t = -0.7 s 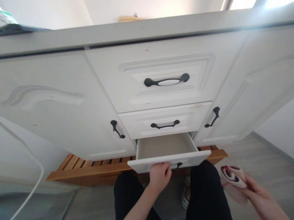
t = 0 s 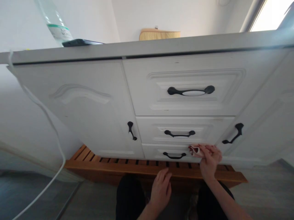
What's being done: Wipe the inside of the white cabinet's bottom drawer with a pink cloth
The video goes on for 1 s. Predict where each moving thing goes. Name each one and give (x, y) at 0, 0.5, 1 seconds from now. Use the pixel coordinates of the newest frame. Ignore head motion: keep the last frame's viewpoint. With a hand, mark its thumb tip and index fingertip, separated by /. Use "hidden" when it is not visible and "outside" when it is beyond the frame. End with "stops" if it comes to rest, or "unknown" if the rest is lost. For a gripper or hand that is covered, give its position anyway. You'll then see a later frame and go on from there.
pink cloth: (196, 151) (144, 147) (192, 151)
left hand: (166, 184)/(171, 173) (158, 218)/(162, 213) (159, 215)/(163, 213)
right hand: (204, 152)/(198, 145) (138, 155)/(132, 148) (193, 157)/(183, 152)

